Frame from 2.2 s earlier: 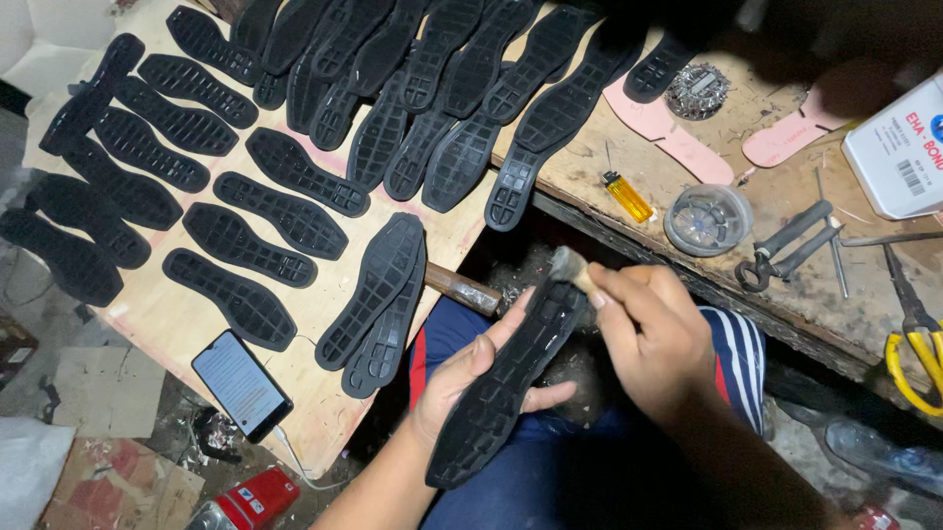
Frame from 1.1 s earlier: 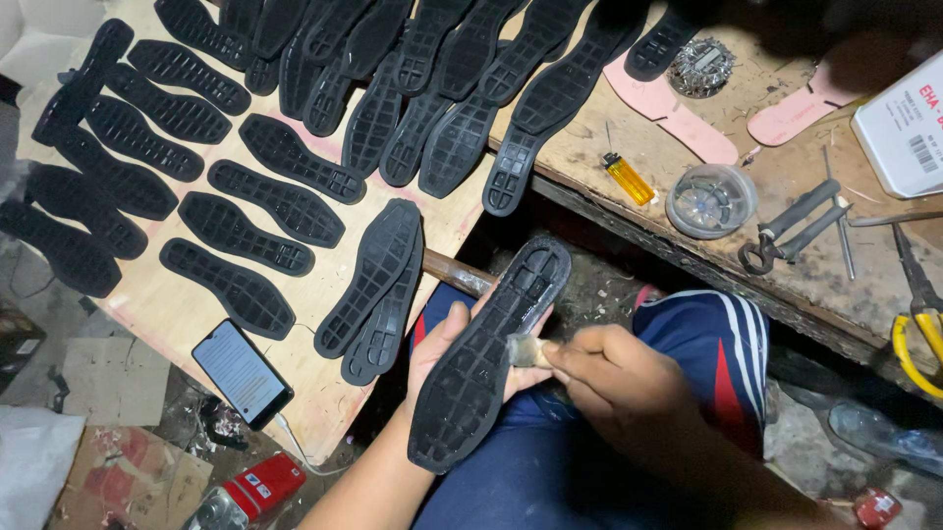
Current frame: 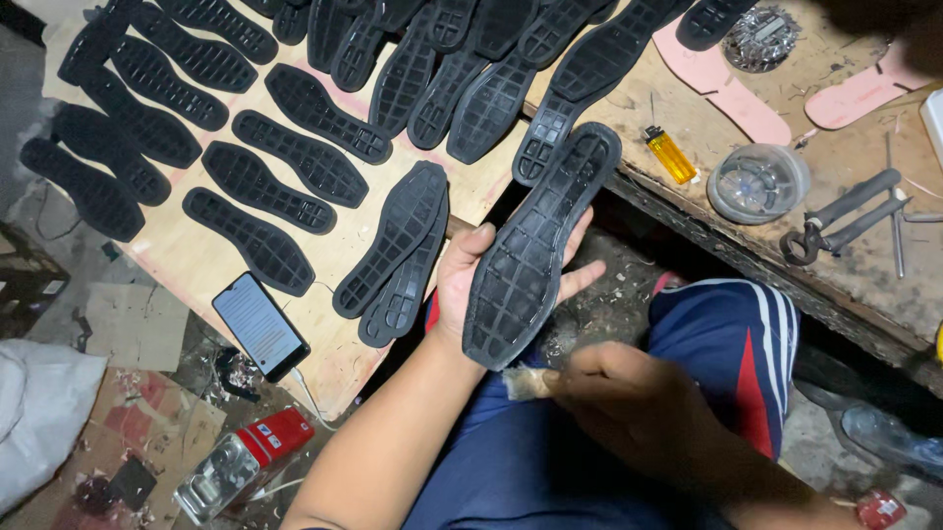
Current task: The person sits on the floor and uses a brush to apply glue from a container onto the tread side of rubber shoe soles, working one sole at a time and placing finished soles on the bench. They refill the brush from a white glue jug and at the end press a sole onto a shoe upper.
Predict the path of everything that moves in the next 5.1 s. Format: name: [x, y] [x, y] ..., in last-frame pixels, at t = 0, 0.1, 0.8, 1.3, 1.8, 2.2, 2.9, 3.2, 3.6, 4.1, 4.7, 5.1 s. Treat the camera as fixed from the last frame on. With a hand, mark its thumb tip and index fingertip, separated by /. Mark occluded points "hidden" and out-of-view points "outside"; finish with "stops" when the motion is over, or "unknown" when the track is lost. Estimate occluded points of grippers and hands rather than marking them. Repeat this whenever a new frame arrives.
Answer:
wooden-handled glue brush: [545, 383] [580, 317] [546, 353] [536, 330] [571, 305] [548, 342] [688, 301] [697, 291] [834, 184] [795, 158] [826, 166] [799, 212]
black rubber sole: [539, 246] [542, 236] [544, 235] [569, 262] [546, 285] [519, 297] [380, 83] [392, 95] stops
black rubber sole: [390, 238] [390, 238] [390, 238] [390, 238] [390, 238] [390, 238] [390, 238] [390, 238] [390, 238] [427, 227] [423, 236] [568, 361]
left hand: [484, 227]/[564, 195] [487, 220]/[562, 182] [493, 214]/[544, 171] [499, 211]/[580, 195] [463, 229]/[562, 199] [443, 249]/[521, 226] [335, 57]/[359, 55] [358, 143]/[359, 133] [393, 293]/[360, 255] [395, 310]/[353, 256] [315, 284]/[255, 232] [516, 347]/[582, 287]
right hand: [568, 395]/[552, 373] [587, 358]/[581, 335] [560, 382]/[556, 360] [557, 356]/[543, 338] [594, 321]/[582, 300] [568, 370]/[563, 355] [702, 316]/[683, 300] [706, 303]/[693, 290] [854, 204]/[863, 185] [800, 172]/[785, 151] [838, 174]/[848, 155] [803, 229]/[795, 207]

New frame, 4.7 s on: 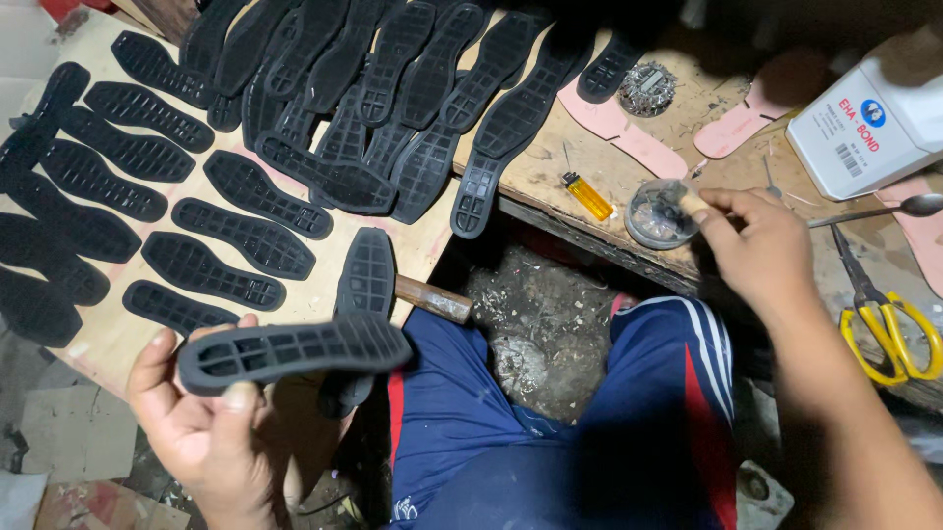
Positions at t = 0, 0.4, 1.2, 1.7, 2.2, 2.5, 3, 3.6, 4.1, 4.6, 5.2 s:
wooden-handled glue brush: [694, 205] [679, 246] [554, 291] [573, 303] [570, 321] [590, 298] [530, 359] [524, 369] [515, 373] [499, 361] [547, 288]
black rubber sole: [295, 353] [453, 428] [478, 420] [454, 400] [461, 424] [463, 412] [451, 375] [462, 322] [443, 309] [463, 323] [464, 353]
left hand: [236, 386]/[175, 344] [440, 411]/[499, 342] [482, 419]/[513, 303] [438, 407]/[488, 314] [431, 423]/[508, 353] [432, 404]/[511, 341] [427, 364]/[491, 317] [434, 324]/[489, 261] [426, 312]/[472, 235] [453, 311]/[490, 247] [444, 356]/[505, 274]
right hand: [703, 210]/[709, 194] [684, 261]/[677, 242] [565, 315]/[566, 289] [588, 321]/[588, 292] [581, 349]/[576, 321] [600, 317]/[602, 288] [549, 389]/[532, 370] [541, 395]/[528, 373] [531, 407]/[517, 389] [525, 372]/[512, 359] [550, 323]/[539, 299]

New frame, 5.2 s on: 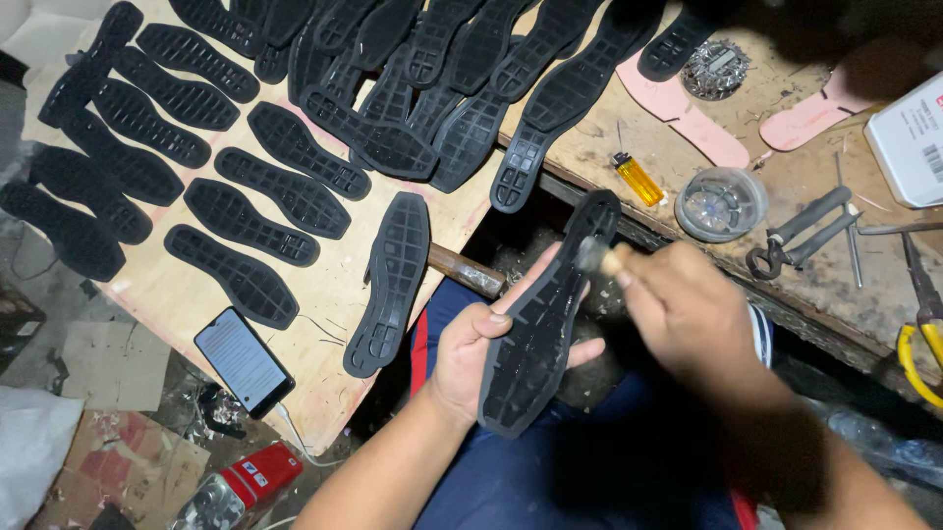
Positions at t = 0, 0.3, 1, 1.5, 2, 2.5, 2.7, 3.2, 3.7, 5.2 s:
wooden-handled glue brush: [610, 264] [608, 264] [581, 282] [525, 336] [517, 339] [519, 343] [524, 357] [540, 321] [557, 304] [538, 277]
black rubber sole: [547, 314] [534, 316] [542, 327] [532, 300] [531, 279] [512, 267] [490, 261] [487, 254] [498, 262] [493, 309]
left hand: [498, 322]/[564, 245] [480, 337]/[561, 249] [465, 269]/[557, 244] [456, 238]/[552, 218] [454, 234]/[535, 210] [432, 225]/[508, 190] [409, 222]/[484, 184] [405, 220]/[481, 179] [403, 224]/[506, 186] [399, 245]/[513, 211]
right hand: [608, 300]/[600, 274] [626, 296]/[622, 270] [571, 320]/[557, 296] [543, 349]/[530, 321] [535, 361]/[515, 339] [533, 377]/[518, 362] [539, 383]/[522, 368] [545, 356]/[542, 346] [560, 346]/[546, 330] [569, 316]/[556, 293]

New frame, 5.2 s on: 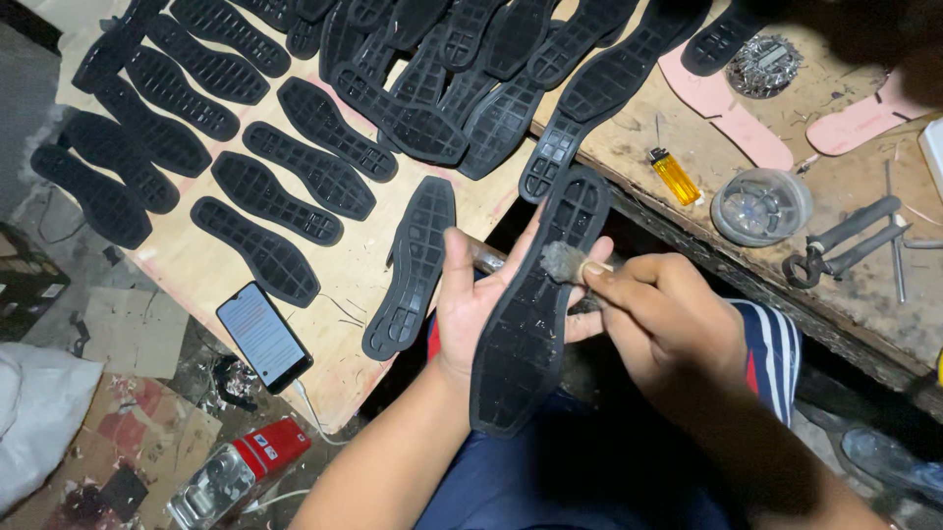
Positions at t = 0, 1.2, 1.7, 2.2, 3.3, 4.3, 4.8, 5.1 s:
wooden-handled glue brush: [586, 271] [632, 229] [631, 241] [632, 268] [619, 323] [629, 292] [566, 356] [552, 362]
black rubber sole: [536, 300] [531, 340] [515, 343] [509, 356] [515, 354] [541, 319] [541, 280] [535, 253]
left hand: [445, 229]/[563, 200] [527, 296]/[576, 242] [500, 293]/[553, 249] [503, 305]/[557, 259] [501, 308]/[557, 267] [493, 317]/[568, 237] [490, 278]/[556, 211] [486, 254]/[540, 176]
right hand: [617, 312]/[605, 288] [630, 271]/[625, 246] [650, 288]/[640, 263] [662, 286]/[652, 264] [643, 342]/[635, 320] [638, 335]/[624, 306] [572, 376]/[574, 358] [561, 387]/[579, 383]

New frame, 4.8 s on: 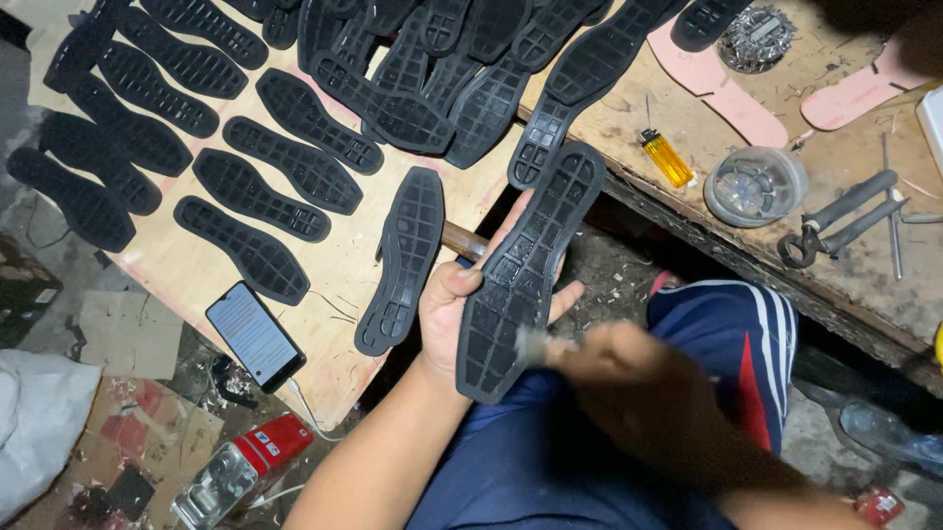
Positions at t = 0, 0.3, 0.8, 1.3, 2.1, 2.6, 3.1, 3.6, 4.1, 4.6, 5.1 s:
wooden-handled glue brush: [554, 350] [540, 356] [523, 375] [596, 235] [691, 302] [705, 278] [791, 161] [798, 157] [740, 219] [615, 307] [674, 251]
black rubber sole: [528, 272] [521, 244] [525, 250] [528, 313] [385, 77] [421, 61] stops
black rubber sole: [404, 261] [404, 261] [404, 261] [404, 261] [404, 261] [404, 261] [426, 240] [393, 266] [541, 319] [592, 351] [580, 351]
left hand: [467, 276]/[537, 201] [463, 250]/[518, 165] [478, 255]/[520, 172] [481, 315]/[536, 240] [323, 40]/[333, 27] [395, 108]/[398, 95] [426, 313]/[392, 271] [348, 299]/[288, 259] [513, 307]/[558, 261] [567, 369]/[594, 257] [552, 375]/[589, 257]
right hand: [560, 371]/[562, 352] [549, 382]/[568, 377] [543, 395]/[533, 377] [600, 273]/[588, 243] [710, 314]/[683, 305] [723, 294]/[710, 274] [802, 174]/[796, 158] [810, 170]/[809, 150] [753, 241]/[748, 211] [636, 319]/[626, 293] [683, 275]/[686, 243]

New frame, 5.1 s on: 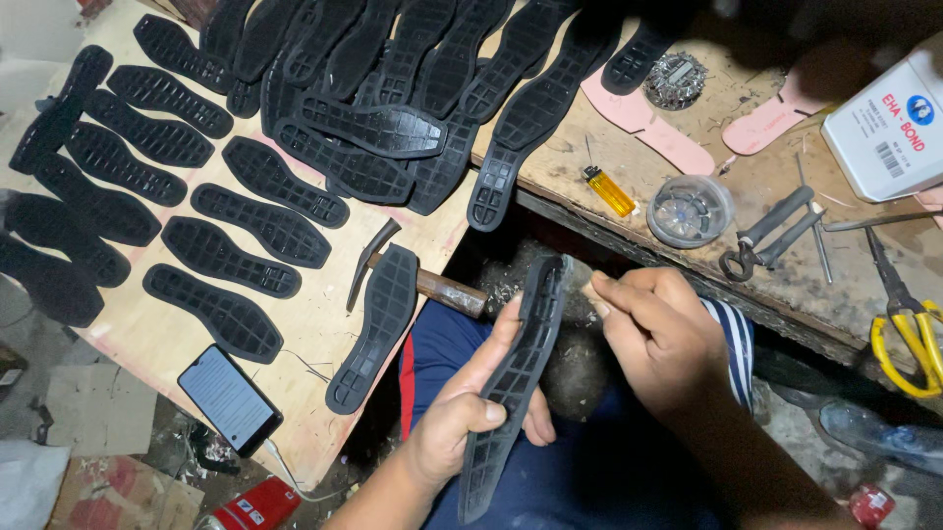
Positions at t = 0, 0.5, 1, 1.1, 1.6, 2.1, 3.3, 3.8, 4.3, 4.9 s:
wooden-handled glue brush: [592, 287] [622, 273] [587, 287] [662, 228] [710, 198] [714, 197] [545, 398] [546, 361] [529, 396] [515, 414]
black rubber sole: [511, 387] [495, 389] [488, 378] [486, 392] [497, 381] [506, 345] [502, 317] [501, 293] [496, 306] [507, 319]
left hand: [491, 412]/[524, 298] [450, 386]/[524, 301] [452, 369]/[519, 301] [451, 360]/[509, 303] [470, 361]/[520, 302] [460, 345]/[530, 270] [454, 319]/[513, 248] [459, 296]/[499, 216] [460, 290]/[497, 230] [475, 303]/[513, 243]
right hand: [602, 307]/[601, 279] [629, 302]/[626, 274] [609, 320]/[592, 298] [668, 241]/[667, 228] [719, 204]/[725, 199] [718, 207]/[718, 191] [569, 401]/[554, 386] [562, 399]/[551, 374] [552, 424]/[540, 406] [544, 441]/[522, 421]

